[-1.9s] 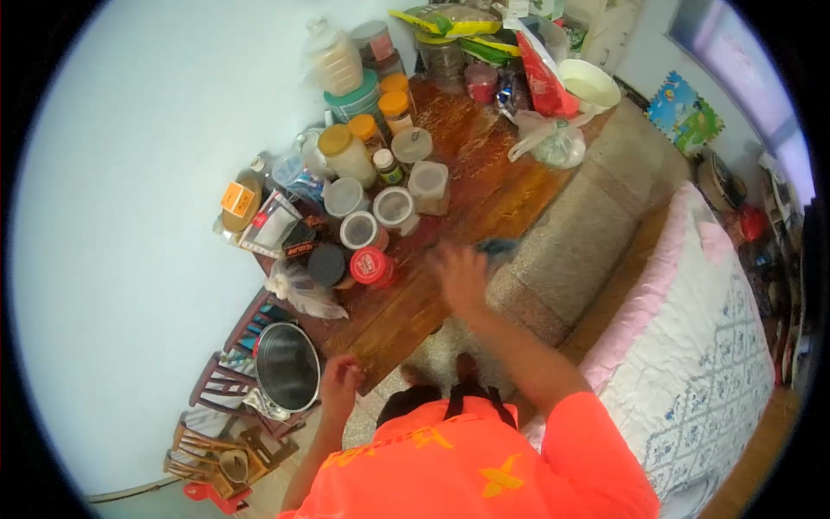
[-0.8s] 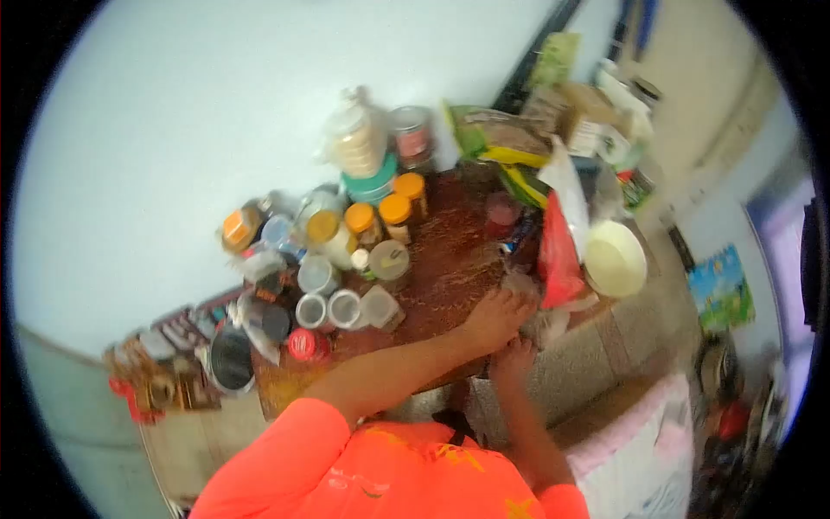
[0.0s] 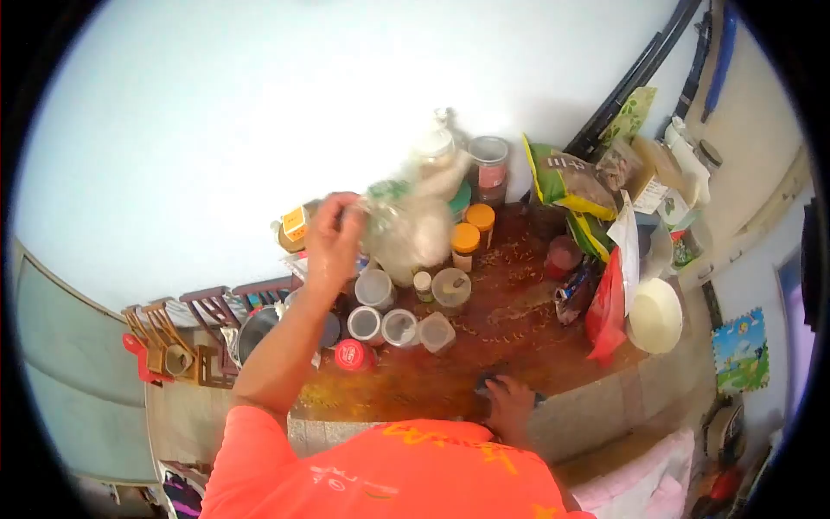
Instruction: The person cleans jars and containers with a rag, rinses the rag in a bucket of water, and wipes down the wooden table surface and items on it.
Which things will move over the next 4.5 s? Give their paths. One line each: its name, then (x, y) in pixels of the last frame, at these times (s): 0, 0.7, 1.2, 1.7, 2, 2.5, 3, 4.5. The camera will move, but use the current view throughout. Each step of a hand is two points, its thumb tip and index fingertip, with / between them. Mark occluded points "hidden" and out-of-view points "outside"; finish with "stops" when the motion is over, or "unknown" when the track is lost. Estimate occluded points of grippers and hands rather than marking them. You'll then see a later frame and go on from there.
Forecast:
gray rag: (495, 387) (496, 385) (527, 359) (534, 363) (534, 363) (534, 363) (509, 377) (548, 303)
knotted translucent plastic bag with green print: (409, 227) (371, 190) (364, 195) stops
small clear plastic jar with brown chunks: (619, 162) (619, 162) (619, 162) (612, 165) (611, 167) (554, 272) (487, 318) (501, 323)
left hand: (359, 214)/(361, 205) (340, 191)/(335, 184) (514, 210)/(499, 204) (553, 179)/(537, 180) (539, 204)/(523, 204) (575, 309)/(553, 235) (501, 357)/(465, 290) (522, 364)/(491, 295)
right hand: (497, 400)/(489, 384) (498, 396)/(493, 382) (535, 354)/(537, 323) (620, 176)/(610, 123) (620, 176)/(605, 119) (563, 289)/(551, 207) (508, 382)/(508, 361) (576, 308)/(553, 267)

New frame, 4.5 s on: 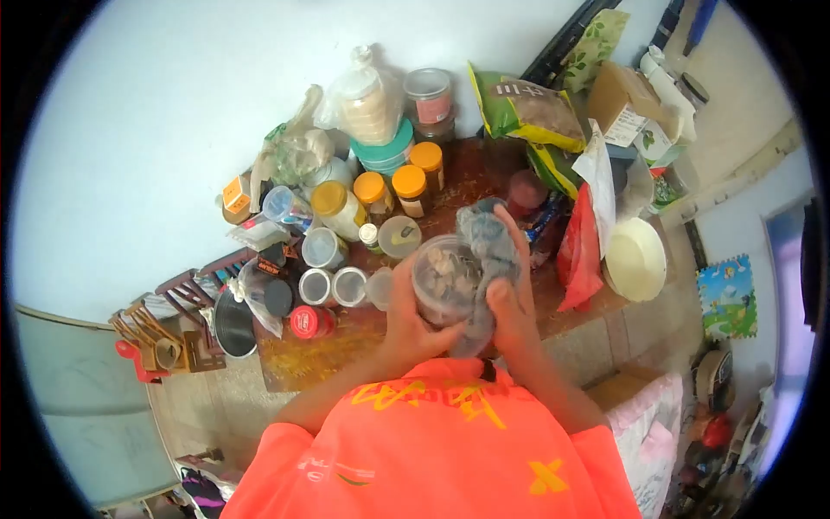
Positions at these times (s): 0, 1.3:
gray rag: (490, 259) (516, 290)
small clear plastic jar with brown chunks: (447, 279) (487, 296)
left hand: (471, 327)/(427, 251) (477, 343)/(452, 278)
right hand: (524, 268)/(499, 213) (524, 292)/(513, 263)

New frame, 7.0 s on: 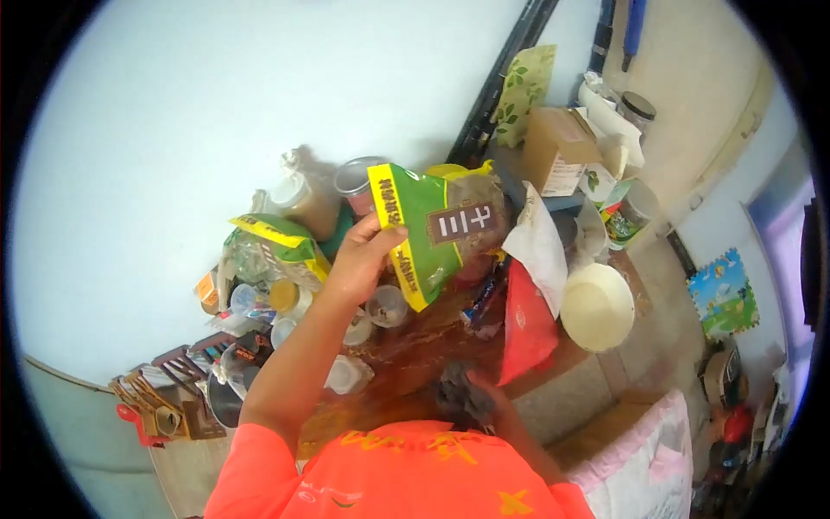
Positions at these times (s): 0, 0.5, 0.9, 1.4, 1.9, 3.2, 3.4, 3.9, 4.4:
gray rag: (463, 393) (374, 344) (446, 306) (485, 314) (444, 359) (455, 410) (462, 410) stops
green and yellow herb packet: (441, 231) (399, 257) (370, 353) (371, 369) (413, 418) (275, 329) (284, 329) (272, 313) (272, 313)
left hand: (404, 232)/(411, 216) (346, 332)/(354, 314) (325, 404)/(331, 379) (311, 392)/(321, 374) (369, 421)/(362, 414) (234, 324)/(227, 320) (245, 320)/(238, 313) (319, 328)/(313, 311) (472, 303)/(465, 303)
right hand: (470, 376)/(455, 372) (369, 391)/(362, 353) (436, 289)/(446, 254) (491, 301)/(489, 276) (443, 355)/(424, 336) (451, 391)/(442, 385) (458, 390)/(449, 383) (468, 384)/(457, 379) (474, 388)/(464, 383)

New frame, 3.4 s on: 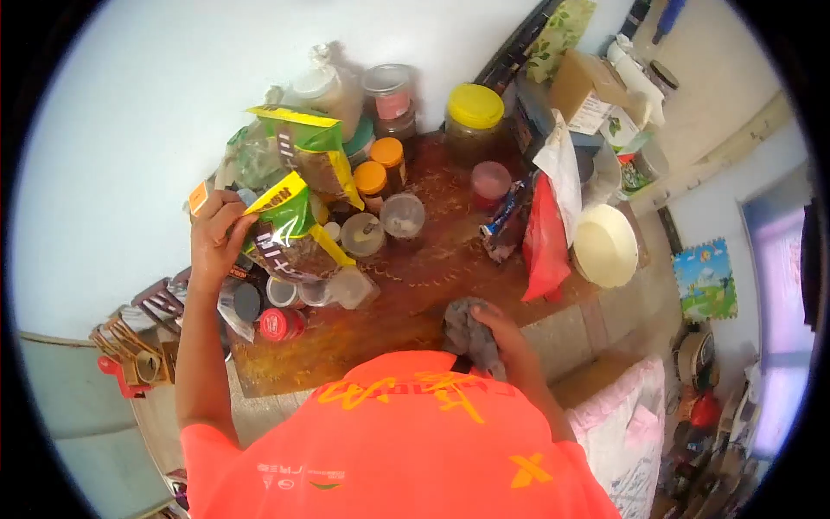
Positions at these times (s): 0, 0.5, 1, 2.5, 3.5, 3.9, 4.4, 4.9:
gray rag: (472, 335) (474, 327) (478, 333) (499, 251) (461, 307) (459, 328) stops
green and yellow herb packet: (292, 234) (279, 217) stops
blue and yellow snack bag with metal clip: (506, 223) (506, 223) (507, 218) (413, 261) (403, 273) (403, 316) (404, 322) (420, 321)
left hand: (251, 218)/(243, 210) (347, 219)/(344, 199) (493, 221)/(484, 221) (393, 274)/(390, 248) (396, 278)/(402, 274) (416, 318)/(418, 306) (408, 329)/(405, 301) (416, 328)/(423, 285)
right hand: (474, 309)/(463, 303) (484, 304)/(469, 300) (489, 310)/(477, 305) (469, 260)/(503, 223) (471, 289)/(472, 272) (426, 293)/(413, 254) (419, 287)/(418, 269) (425, 276)/(427, 267)

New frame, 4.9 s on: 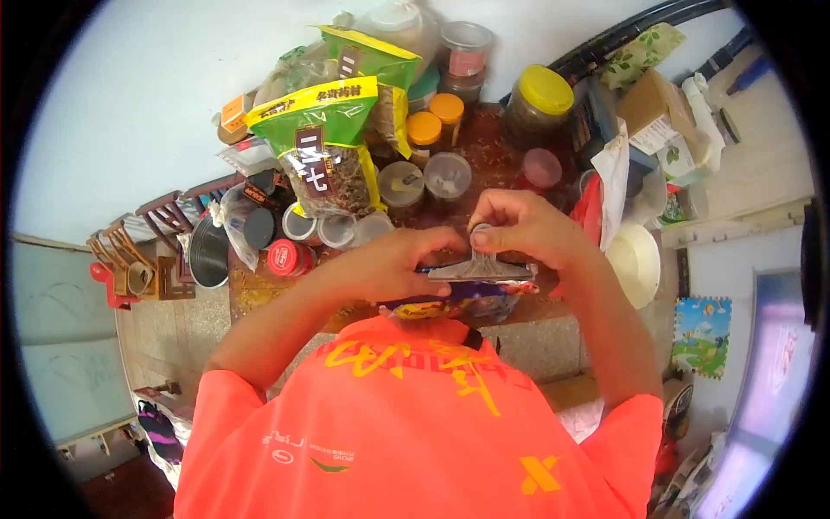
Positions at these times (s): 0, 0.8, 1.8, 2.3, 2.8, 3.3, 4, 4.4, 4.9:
gray rag: (490, 309) (490, 309) (490, 309) (490, 309) (486, 229) (485, 264) (511, 284) (437, 301) (469, 287)
blue and yellow snack bag with metal clip: (454, 288) (452, 294) (438, 279) (454, 283) (393, 299) (387, 298) (375, 252) (419, 258) (435, 251)
left hand: (447, 294)/(465, 251) (438, 288)/(456, 263) (406, 283)/(412, 270) (429, 296)/(426, 273) (379, 309)/(377, 290) (373, 303)/(367, 288) (385, 272)/(374, 251) (414, 273)/(402, 264) (440, 262)/(428, 252)
right hand: (474, 242)/(475, 233) (476, 278)/(474, 245) (446, 282)/(456, 257) (453, 294)/(461, 251) (479, 263)/(478, 233) (478, 295)/(478, 277) (495, 315)/(495, 299) (435, 325)/(431, 311) (455, 319)/(453, 303)

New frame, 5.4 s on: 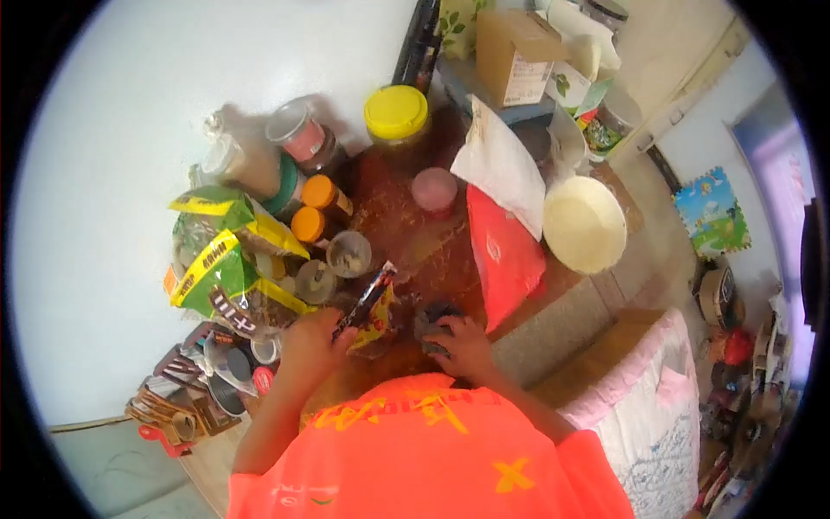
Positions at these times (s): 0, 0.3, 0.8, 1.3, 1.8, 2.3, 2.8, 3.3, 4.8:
gray rag: (437, 327) (452, 283) (445, 283) (444, 288) (448, 301) (487, 386) (461, 478) (294, 383) hidden
large clear jar with yellow lid: (397, 130) (397, 130) (400, 124) (386, 124) (342, 133) (320, 194) (305, 320) (380, 395) (402, 412)
left hand: (351, 332)/(337, 315) (378, 269)/(363, 254) (422, 134)/(368, 94) (383, 117)/(332, 97) (253, 143)/(243, 120) (195, 241)/(209, 174) (213, 416)/(189, 247) (316, 449)/(320, 309) (343, 493)/(339, 362)
right hand: (440, 351)/(435, 333) (446, 311)/(446, 293) (440, 314)/(440, 294) (440, 312)/(440, 294) (446, 320)/(450, 303) (501, 399)/(502, 366) outside/(550, 384) (347, 395)/(316, 364) (430, 372)/(418, 344)

